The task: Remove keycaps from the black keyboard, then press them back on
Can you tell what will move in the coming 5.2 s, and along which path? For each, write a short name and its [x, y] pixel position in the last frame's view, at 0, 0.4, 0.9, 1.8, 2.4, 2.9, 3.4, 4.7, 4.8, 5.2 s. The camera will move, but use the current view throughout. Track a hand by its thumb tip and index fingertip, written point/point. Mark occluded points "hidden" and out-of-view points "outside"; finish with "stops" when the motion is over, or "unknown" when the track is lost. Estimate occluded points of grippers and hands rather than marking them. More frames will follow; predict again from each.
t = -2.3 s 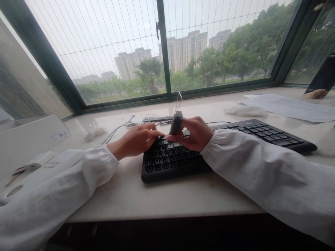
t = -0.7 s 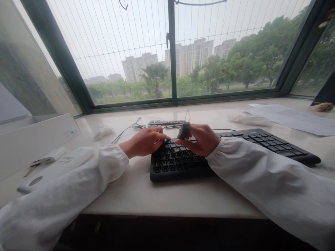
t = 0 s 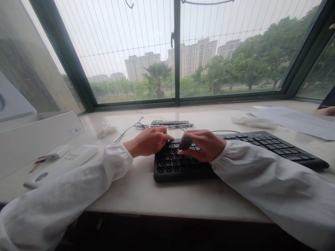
dark keycap puller with wire loop: [186, 141] [191, 132] [185, 136] [185, 149] [187, 134] [186, 140] [188, 135] [186, 134] stops
right hand: [180, 154]/[182, 147] [181, 145]/[186, 140] [179, 151]/[183, 145] [179, 158]/[181, 150] [180, 148]/[185, 143] [182, 153]/[183, 147] [182, 148]/[185, 143] [184, 145]/[181, 143] [184, 146]/[180, 143] [181, 148]/[182, 143]

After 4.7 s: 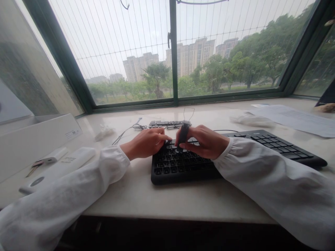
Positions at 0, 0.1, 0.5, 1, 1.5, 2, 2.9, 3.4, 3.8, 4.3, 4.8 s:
dark keycap puller with wire loop: [183, 134] [183, 134] [182, 135] [185, 137] [185, 135] [184, 141] [182, 137] [182, 143] [181, 144] [186, 132] [182, 139]
right hand: [182, 146]/[178, 143] [181, 146]/[178, 144] [178, 148]/[179, 143] [179, 153]/[179, 146] [179, 151]/[182, 143] [179, 155]/[181, 147] [176, 151]/[181, 144] [176, 155]/[177, 147] [175, 155]/[178, 148] [178, 145]/[183, 141] [177, 152]/[179, 145]

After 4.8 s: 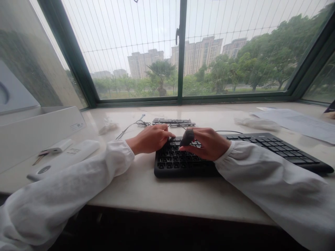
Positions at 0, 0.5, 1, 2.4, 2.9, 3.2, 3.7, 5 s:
dark keycap puller with wire loop: [187, 137] [187, 149] [189, 130] [193, 116] [188, 125] [181, 124] [178, 124] [186, 127]
left hand: [168, 137]/[174, 139] [167, 137]/[175, 138] [168, 137]/[175, 138] [178, 142]/[182, 141] [175, 139]/[179, 133] [168, 136]/[171, 138] [168, 137]/[171, 142] [171, 137]/[174, 138]
right hand: [181, 150]/[184, 143] [181, 156]/[183, 148] [183, 141]/[189, 136] [185, 128]/[189, 123] [180, 133]/[185, 135] [173, 132]/[179, 134] [171, 135]/[176, 133] [180, 140]/[184, 136]

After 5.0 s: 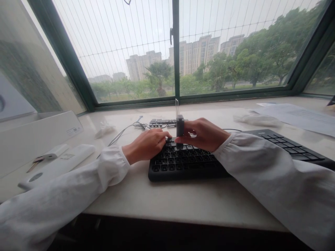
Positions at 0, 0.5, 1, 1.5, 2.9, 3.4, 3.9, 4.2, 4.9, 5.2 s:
dark keycap puller with wire loop: [180, 128] [180, 131] [178, 131] [179, 130] [177, 133] stops
right hand: [174, 141]/[178, 137] [175, 147]/[178, 140] [176, 149]/[179, 142] [175, 148]/[173, 140] [174, 149]/[173, 143] [174, 149]/[173, 143] [174, 150]/[172, 143] stops

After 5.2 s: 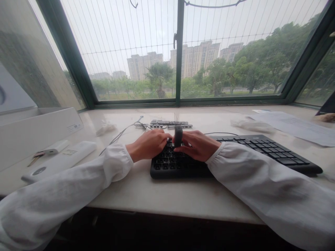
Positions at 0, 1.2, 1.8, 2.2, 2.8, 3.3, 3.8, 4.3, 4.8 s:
dark keycap puller with wire loop: [178, 136] [183, 134] [182, 142] [187, 134] [184, 134] [184, 134] [185, 131] [186, 124] [186, 127]
right hand: [176, 150]/[172, 142] [177, 149]/[177, 142] [177, 149]/[177, 144] [178, 145]/[181, 141] [177, 148]/[179, 142] [178, 149]/[178, 143] [180, 148]/[177, 141] [178, 143]/[178, 136] [173, 144]/[185, 140]

